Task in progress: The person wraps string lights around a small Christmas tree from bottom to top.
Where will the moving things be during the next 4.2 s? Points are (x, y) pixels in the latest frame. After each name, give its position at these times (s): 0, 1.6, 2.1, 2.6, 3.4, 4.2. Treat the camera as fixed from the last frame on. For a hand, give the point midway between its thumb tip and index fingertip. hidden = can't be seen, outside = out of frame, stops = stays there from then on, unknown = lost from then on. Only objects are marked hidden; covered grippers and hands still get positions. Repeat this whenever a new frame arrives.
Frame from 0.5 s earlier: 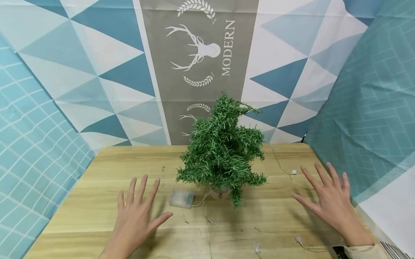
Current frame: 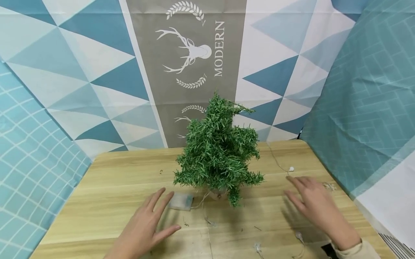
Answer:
string lights with battery box: (299, 236) (299, 236) (297, 239) (297, 240) (249, 225) (248, 199)
left hand: (171, 210) outside outside (207, 255) (208, 227) (212, 207)

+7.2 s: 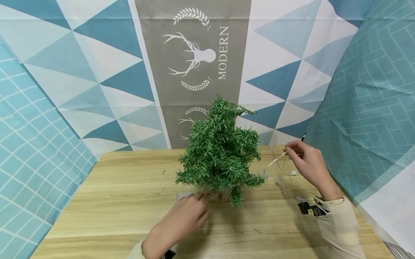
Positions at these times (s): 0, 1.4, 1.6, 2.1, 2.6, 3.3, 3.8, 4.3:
string lights with battery box: (276, 160) (279, 156) (284, 146) (270, 132) (264, 115) (243, 97) (220, 90) (209, 89)
left hand: (207, 207) (173, 187) (167, 173) (161, 145) (166, 108) (194, 74) (204, 99) (171, 83)
right hand: (285, 148) (292, 130) (289, 124) (271, 115) (258, 91) (224, 68) (217, 70) (230, 87)

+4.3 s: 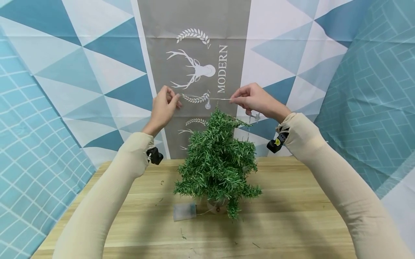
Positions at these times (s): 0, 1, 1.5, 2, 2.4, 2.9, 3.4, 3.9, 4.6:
string lights with battery box: (209, 101) (217, 107) (234, 118) (240, 130) (186, 132) (178, 139) (170, 149) (160, 157) (159, 165)
left hand: (173, 95) (175, 107) (181, 115) (183, 130) (174, 135) (158, 143) (148, 155) (146, 163) (146, 175)
right hand: (228, 100) (247, 105) (248, 119) (246, 139) (250, 144) (250, 146) (236, 146) (239, 140) (250, 143)

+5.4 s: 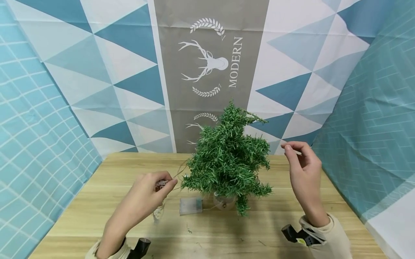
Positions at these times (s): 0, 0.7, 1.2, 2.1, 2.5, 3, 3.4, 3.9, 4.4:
string lights with battery box: (170, 180) (179, 188) (184, 191) (197, 202) (199, 204) (197, 205) (200, 207) (199, 209) (196, 217)
left hand: (170, 187) (181, 189) (185, 193) (197, 202) (197, 200) (183, 201) (197, 221) (193, 214) (183, 211)
right hand: (283, 148) (244, 191) (192, 227) (189, 238) (184, 237) (191, 225) (195, 229) (193, 240) (203, 244)

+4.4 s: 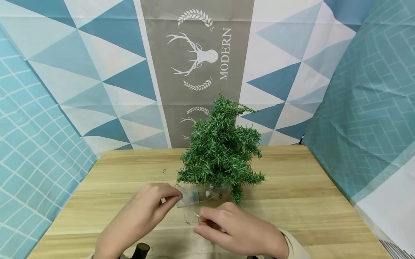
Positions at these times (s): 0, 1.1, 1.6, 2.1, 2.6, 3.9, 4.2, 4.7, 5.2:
string lights with battery box: (191, 209) (219, 193) (232, 197) (236, 195) (239, 192) (235, 193) (237, 198) (241, 208) (247, 199)
left hand: (178, 204) (170, 194) (191, 206) (226, 220) (212, 204) (191, 216) (199, 235) (201, 216) (211, 203)
right hand: (199, 233) (247, 209) (250, 196) (252, 192) (255, 190) (247, 189) (251, 197) (261, 209) (270, 197)

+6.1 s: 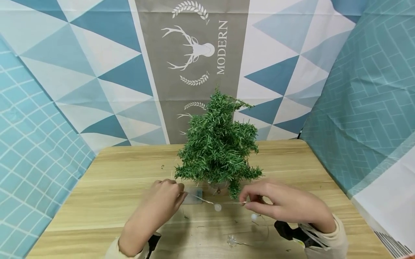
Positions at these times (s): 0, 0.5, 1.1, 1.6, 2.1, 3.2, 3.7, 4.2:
string lights with battery box: (219, 205) (235, 196) (248, 184) (262, 171) (275, 172) (286, 163) (278, 149) (268, 133)
left hand: (178, 200) (192, 199) (195, 187) (189, 185) (188, 181) (199, 196) (224, 169) (224, 169)
right hand: (241, 207) (262, 192) (280, 184) (290, 168) (293, 175) (302, 152) unknown

